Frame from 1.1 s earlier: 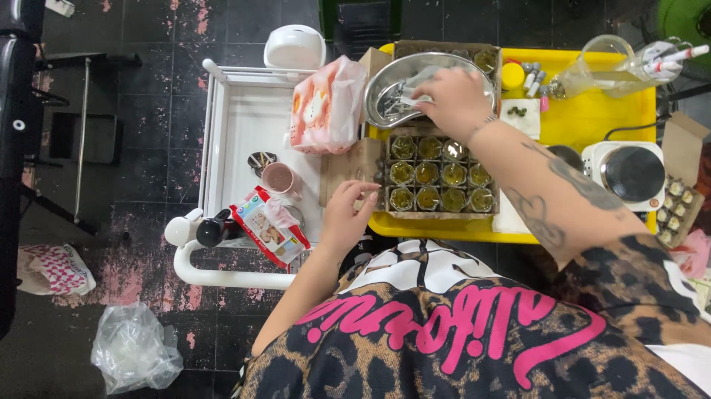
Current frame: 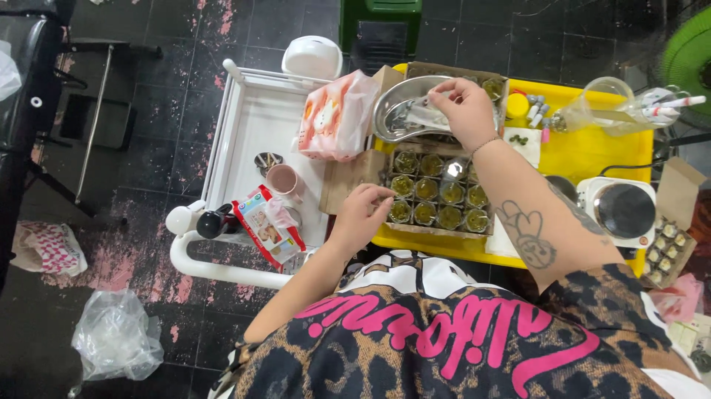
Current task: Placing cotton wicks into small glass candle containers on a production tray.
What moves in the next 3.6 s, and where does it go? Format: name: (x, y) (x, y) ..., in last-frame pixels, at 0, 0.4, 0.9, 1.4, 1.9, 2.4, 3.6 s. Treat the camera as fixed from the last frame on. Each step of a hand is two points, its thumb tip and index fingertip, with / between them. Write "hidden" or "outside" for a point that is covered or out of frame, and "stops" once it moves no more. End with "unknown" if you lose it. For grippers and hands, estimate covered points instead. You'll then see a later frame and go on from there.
small white cotton wick: (427, 99) (417, 149) (420, 188) (420, 190) (398, 181) hidden hidden
left hand: (390, 202)/(392, 195) (403, 172)/(410, 164) (410, 191)/(413, 189) (406, 177)/(412, 176) (342, 165)/(356, 164) (333, 172)/(342, 169) (336, 173)/(342, 168)
right hand: (430, 95)/(435, 93) (430, 139)/(428, 135) (431, 192)/(434, 188) (428, 201)/(432, 197) (403, 181)/(407, 183) (402, 185)/(409, 186) (398, 183)/(409, 178)

